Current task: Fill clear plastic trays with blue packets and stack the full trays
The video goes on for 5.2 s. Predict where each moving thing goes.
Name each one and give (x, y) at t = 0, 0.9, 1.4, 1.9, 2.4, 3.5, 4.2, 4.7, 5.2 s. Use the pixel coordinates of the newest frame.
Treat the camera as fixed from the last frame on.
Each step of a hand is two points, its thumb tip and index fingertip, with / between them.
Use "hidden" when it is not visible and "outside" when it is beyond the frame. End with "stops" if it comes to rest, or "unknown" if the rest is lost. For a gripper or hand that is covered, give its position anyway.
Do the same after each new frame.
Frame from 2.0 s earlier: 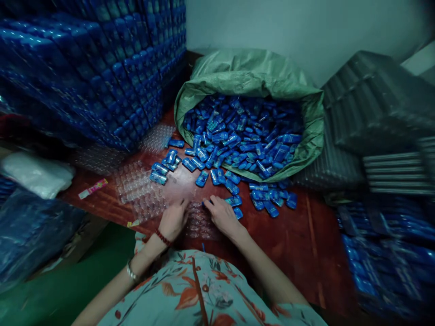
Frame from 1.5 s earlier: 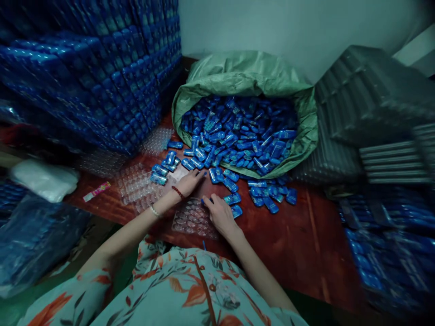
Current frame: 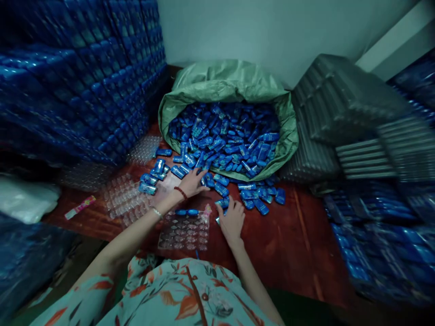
blue packet: hidden hidden hidden hidden hidden (161, 205) (173, 230) (177, 225) (170, 222)
blue packet: hidden hidden hidden hidden hidden (175, 202) (192, 224) (185, 225) (180, 224)
left hand: (207, 189)/(208, 173) (177, 214)/(176, 192) (184, 222)/(184, 205) (138, 215)/(121, 205) (127, 210)/(102, 203) (167, 208)/(170, 200) (173, 234)/(182, 226) (179, 230)/(186, 225) (169, 200)/(168, 195)
right hand: (221, 203)/(230, 195) (252, 188)/(253, 185) (211, 180)/(213, 177) (228, 141)/(239, 136) (191, 160)/(197, 151) (186, 200)/(178, 196) (208, 226)/(204, 218) (193, 227)/(186, 223) (201, 209)/(198, 202)

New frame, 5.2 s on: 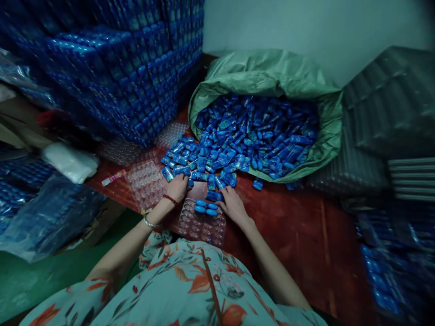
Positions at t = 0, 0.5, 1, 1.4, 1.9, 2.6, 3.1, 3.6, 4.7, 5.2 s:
blue packet: (188, 183) (190, 213) (195, 213) (196, 212) (196, 207) stops
blue packet: (215, 196) (221, 221) (212, 217) (208, 214) (206, 211) stops
blue packet: hidden hidden hidden hidden hidden (192, 179) (189, 214) (196, 213) (199, 195) (199, 195)
blue packet: hidden hidden hidden hidden hidden (220, 184) (208, 218) (206, 215) (211, 197) (211, 197)
blue packet: hidden hidden hidden hidden hidden hidden hidden hidden (177, 201) (195, 220)
left hand: (190, 185)/(189, 180) (184, 214)/(187, 210) (186, 215)/(195, 210) (189, 215)/(196, 212) (190, 210)/(190, 208) (184, 181)/(189, 177) (180, 220)/(188, 212) (197, 221)/(200, 219) (175, 204)/(176, 202) (187, 219)/(196, 216)
right hand: (220, 198)/(217, 192) (226, 226)/(222, 218) (216, 222)/(212, 214) (213, 216)/(211, 211) (210, 216)/(213, 212) (219, 187)/(218, 179) (215, 224)/(210, 218) (204, 221)/(199, 216) (215, 227)/(212, 222) (211, 225)/(207, 220)

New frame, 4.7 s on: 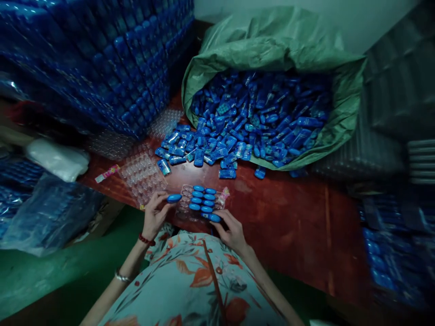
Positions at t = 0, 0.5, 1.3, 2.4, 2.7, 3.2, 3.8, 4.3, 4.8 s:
clear plastic tray: (203, 204) (203, 204) (204, 190) stops
blue packet: (174, 197) (194, 215) hidden (197, 196) stops
blue packet: (212, 217) (205, 216) hidden (208, 197) stops
blue packet: hidden hidden hidden (198, 158) (197, 155) (172, 192) (188, 201) (187, 206) (188, 209)
blue packet: hidden hidden hidden hidden (225, 173) (219, 206) (211, 203) (213, 208) (214, 208)
left hand: (172, 200)/(173, 197) (187, 214)/(195, 210) (182, 201)/(185, 196) (183, 175)/(187, 175) (202, 159)/(196, 152) (169, 195)/(172, 190) (185, 202)/(187, 198) (183, 207)/(184, 197) (183, 214)/(186, 202)
right hand: (216, 221)/(212, 216) (211, 218)/(207, 213) (184, 196)/(187, 179) (224, 178)/(219, 175) (228, 174)/(230, 169) (225, 208)/(221, 200) (214, 207)/(210, 202) (220, 206)/(223, 202) (216, 214)/(217, 203)

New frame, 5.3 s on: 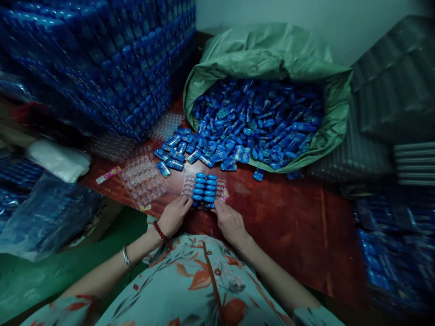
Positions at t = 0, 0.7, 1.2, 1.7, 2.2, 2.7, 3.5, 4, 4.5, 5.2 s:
blue packet: hidden hidden hidden hidden hidden (182, 163) (185, 173) stops
blue packet: hidden hidden hidden (216, 161) (228, 186) (225, 173) (220, 180) stops
left hand: (184, 206)/(191, 203) (196, 200)/(196, 191) (207, 202)/(216, 188) (194, 168)/(194, 162) (195, 158)/(198, 151) (185, 162)/(186, 157) (181, 173)/(185, 170) (188, 174)/(189, 176) (185, 175)/(190, 177) (202, 157)/(209, 144)
right hand: (214, 209)/(214, 201) (208, 203)/(205, 203) (212, 195)/(213, 195) (221, 162)/(218, 156) (231, 183)/(227, 179) (225, 176)/(223, 176) (224, 182)/(223, 182) (224, 180)/(221, 178) (223, 180)/(221, 178) (219, 156)/(221, 147)

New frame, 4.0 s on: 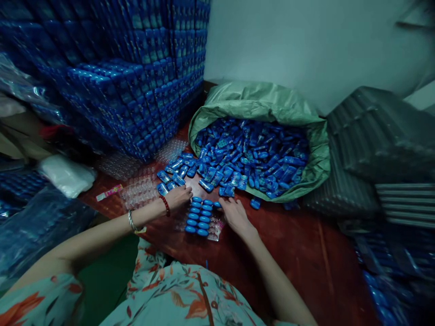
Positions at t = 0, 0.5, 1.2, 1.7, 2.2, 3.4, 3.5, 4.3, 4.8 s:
blue packet: hidden hidden hidden (194, 173) (183, 203) stops
blue packet: hidden hidden hidden (240, 196) (216, 211) stops
blue packet: hidden hidden hidden hidden hidden (199, 179) (178, 183) (182, 209) (183, 210)
blue packet: hidden hidden hidden hidden hidden (229, 186) (236, 207) (215, 215) (215, 217)
left hand: (188, 197)/(188, 199) (185, 197)/(189, 200) (202, 181)/(209, 170) (195, 178)/(196, 175) (177, 207)/(184, 200) (195, 183)/(198, 181) (178, 188)/(180, 186) (178, 211)/(185, 209) (177, 210)/(185, 208)
right hand: (222, 206)/(219, 203) (222, 206)/(219, 203) (218, 182)/(220, 173) (237, 198)/(236, 192) (221, 216)/(216, 209) (231, 191)/(231, 183) (239, 209)/(240, 202) (217, 217)/(215, 217) (216, 220)/(215, 222)

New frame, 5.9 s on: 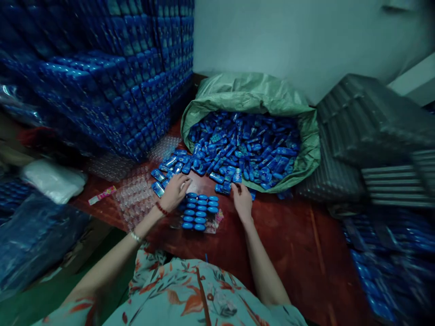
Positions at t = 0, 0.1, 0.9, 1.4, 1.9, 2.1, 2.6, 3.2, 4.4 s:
blue packet: hidden hidden hidden (160, 210) (178, 214) stops
blue packet: (236, 187) (229, 185) (239, 202) (220, 217) (213, 220) stops
left hand: (193, 185)/(195, 183) (213, 187)/(210, 186) unknown
right hand: (231, 186)/(232, 185) (224, 185)/(232, 180) (243, 199)/(247, 198) (221, 221)/(222, 212) (217, 225)/(210, 220) (215, 221)/(209, 221) (212, 212)/(209, 206) (175, 179)/(168, 174) (213, 228)/(207, 231)

